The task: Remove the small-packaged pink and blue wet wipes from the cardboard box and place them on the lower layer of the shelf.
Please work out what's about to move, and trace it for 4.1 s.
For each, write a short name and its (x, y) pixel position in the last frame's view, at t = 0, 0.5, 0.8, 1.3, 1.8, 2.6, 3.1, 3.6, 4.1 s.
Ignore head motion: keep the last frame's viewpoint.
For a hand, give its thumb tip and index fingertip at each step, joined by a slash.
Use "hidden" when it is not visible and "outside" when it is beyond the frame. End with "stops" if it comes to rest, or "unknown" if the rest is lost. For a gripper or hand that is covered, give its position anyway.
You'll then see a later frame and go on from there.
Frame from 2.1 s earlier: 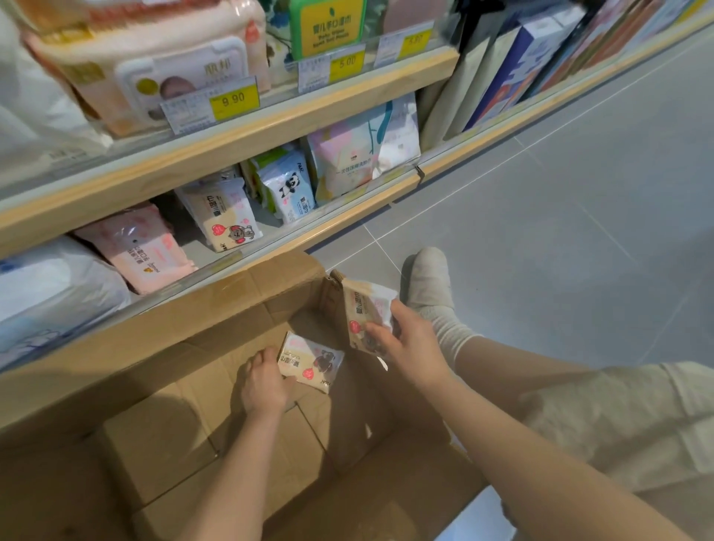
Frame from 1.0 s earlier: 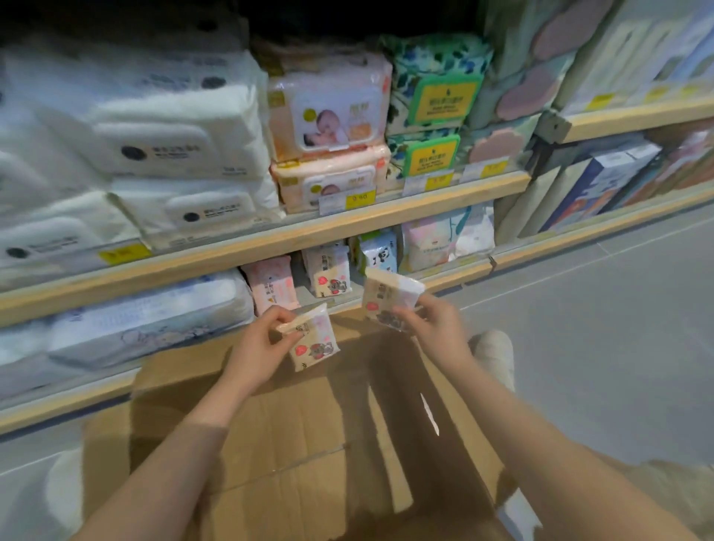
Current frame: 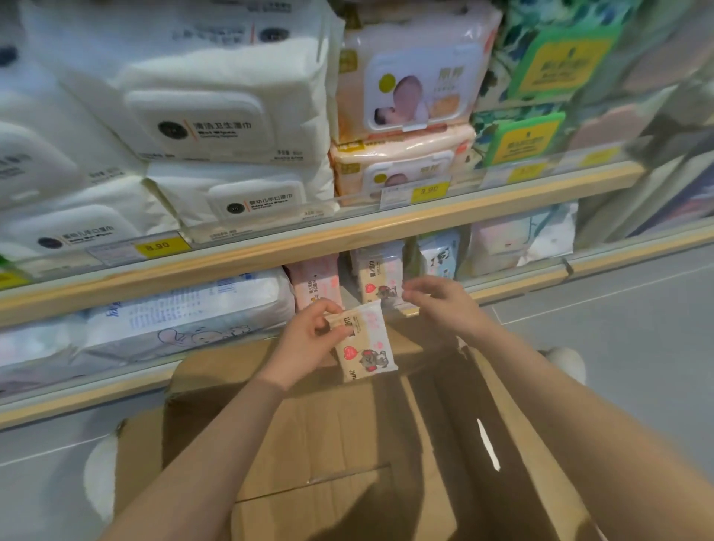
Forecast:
small beige cartoon wipes pack: (363, 341) (444, 259) (442, 264) (441, 268) (438, 264) (433, 261) (434, 263) stops
left hand: (349, 330)/(343, 323) (397, 289)/(389, 274) (394, 308)/(389, 290) (413, 297)/(404, 271) (423, 259)/(429, 267) (424, 257)/(412, 258) (427, 259)/(414, 261) (369, 287)/(343, 272) (367, 282)/(357, 274)
right hand: (404, 291)/(402, 286) (468, 261)/(462, 255) (455, 265)/(449, 269) (456, 273)/(455, 265) (453, 260)/(447, 268) (441, 257)/(439, 258) (447, 256)/(444, 264) (402, 276)/(401, 264) (394, 269)/(399, 275)

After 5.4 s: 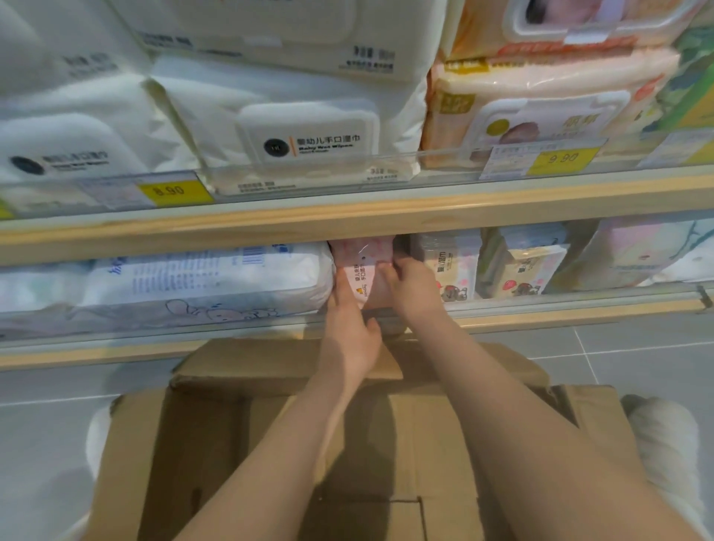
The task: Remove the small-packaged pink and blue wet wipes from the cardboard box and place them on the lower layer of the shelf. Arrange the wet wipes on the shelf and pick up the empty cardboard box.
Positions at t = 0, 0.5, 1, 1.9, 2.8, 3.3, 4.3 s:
peach baby wipes pack: (569, 22) (569, 22) (569, 22) outside outside outside outside
large white wet wipes pack: (279, 28) (279, 28) (279, 28) (279, 28) (278, 3) (280, 8) (299, 4)
left hand: (367, 317)/(340, 265) (380, 304)/(360, 255) outside outside outside outside outside
right hand: (385, 260)/(387, 279) (402, 267)/(407, 271) outside outside outside (524, 9)/outside outside

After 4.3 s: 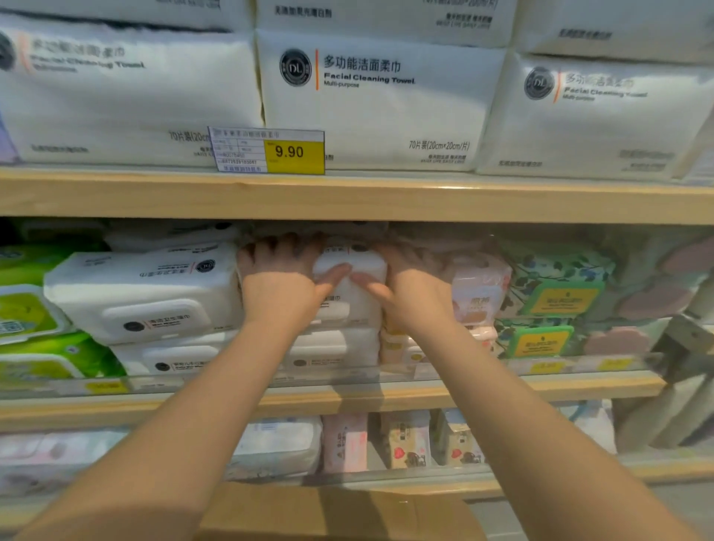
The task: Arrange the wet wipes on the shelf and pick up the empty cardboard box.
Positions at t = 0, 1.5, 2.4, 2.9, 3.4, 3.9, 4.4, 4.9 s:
large white wet wipes pack: (318, 288) (333, 277) (380, 280) stops
large white wet wipes pack: (145, 296) (145, 296) (153, 287) (150, 292) (153, 288) (153, 287) (112, 296) (112, 296)
bright green wipes pack: (28, 296) (28, 296) (28, 296) (28, 296) (26, 288) (17, 293) (45, 295) (53, 290)
left hand: (345, 267)/(313, 247) (265, 308)/(237, 304) (112, 292)/(106, 316) (109, 295)/(107, 321) (93, 300)/(85, 229) (63, 312)/(60, 230) outside outside
right hand: (352, 271)/(372, 242) (338, 301)/(372, 339) (166, 282)/(200, 255) (163, 288)/(192, 257) (72, 293)/(120, 258) (83, 281)/(122, 250) (33, 358)/(70, 364) (7, 331)/(57, 359)

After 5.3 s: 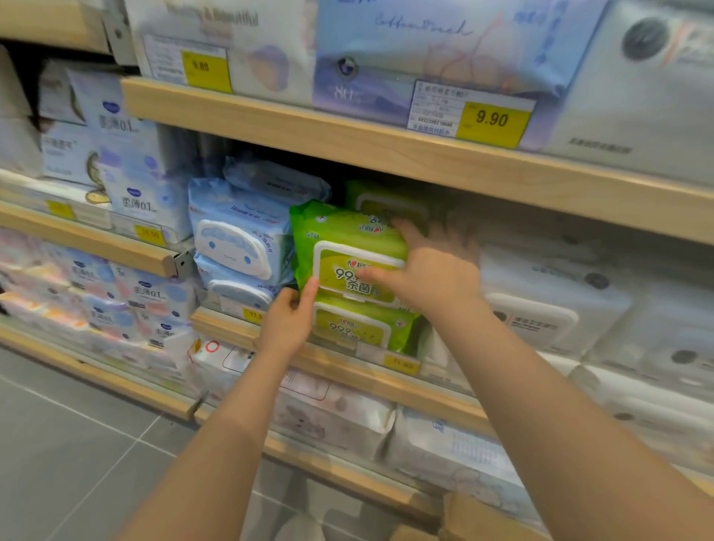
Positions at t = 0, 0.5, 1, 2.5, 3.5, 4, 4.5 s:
open cardboard box: (474, 522) (474, 522) (474, 522) (474, 522) (474, 522) outside outside
large white wet wipes pack: (669, 329) (669, 329) (669, 329) (622, 329) outside stops
left hand: (312, 275)/(310, 303) (319, 283)/(300, 291) (424, 264)/(407, 241) outside outside outside outside
right hand: (356, 269)/(391, 216) (362, 262)/(395, 215) (486, 282)/(513, 262) outside outside outside outside

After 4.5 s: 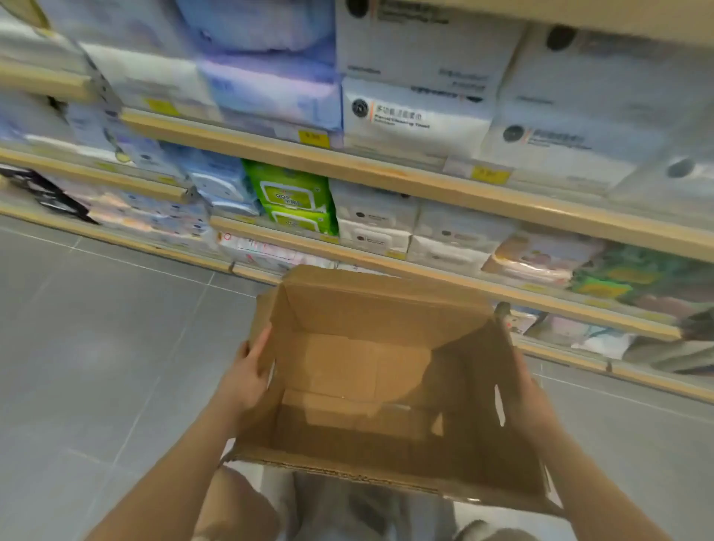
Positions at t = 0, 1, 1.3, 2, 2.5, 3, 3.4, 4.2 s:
open cardboard box: (385, 385) (261, 334) (222, 345) (103, 325) (21, 300) outside outside outside
left hand: (265, 362)/(265, 318) outside outside outside outside outside outside outside
right hand: (505, 390)/(511, 343) (338, 171)/(306, 113) (278, 149)/(223, 81) (23, 96)/outside outside outside outside outside

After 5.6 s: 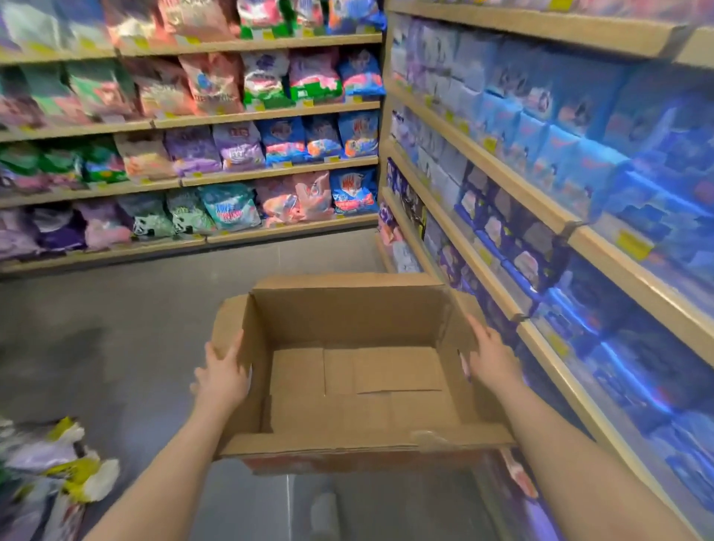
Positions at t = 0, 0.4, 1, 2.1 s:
open cardboard box: (357, 374) (330, 270) (330, 191) (329, 246)
left hand: (239, 364)/(239, 330) (246, 257)/(246, 237) (270, 187)/(269, 174) (293, 249)/(292, 241)
right hand: (471, 355)/(470, 315) (417, 258)/(418, 234) (388, 183)/(389, 168) (365, 247)/(365, 238)

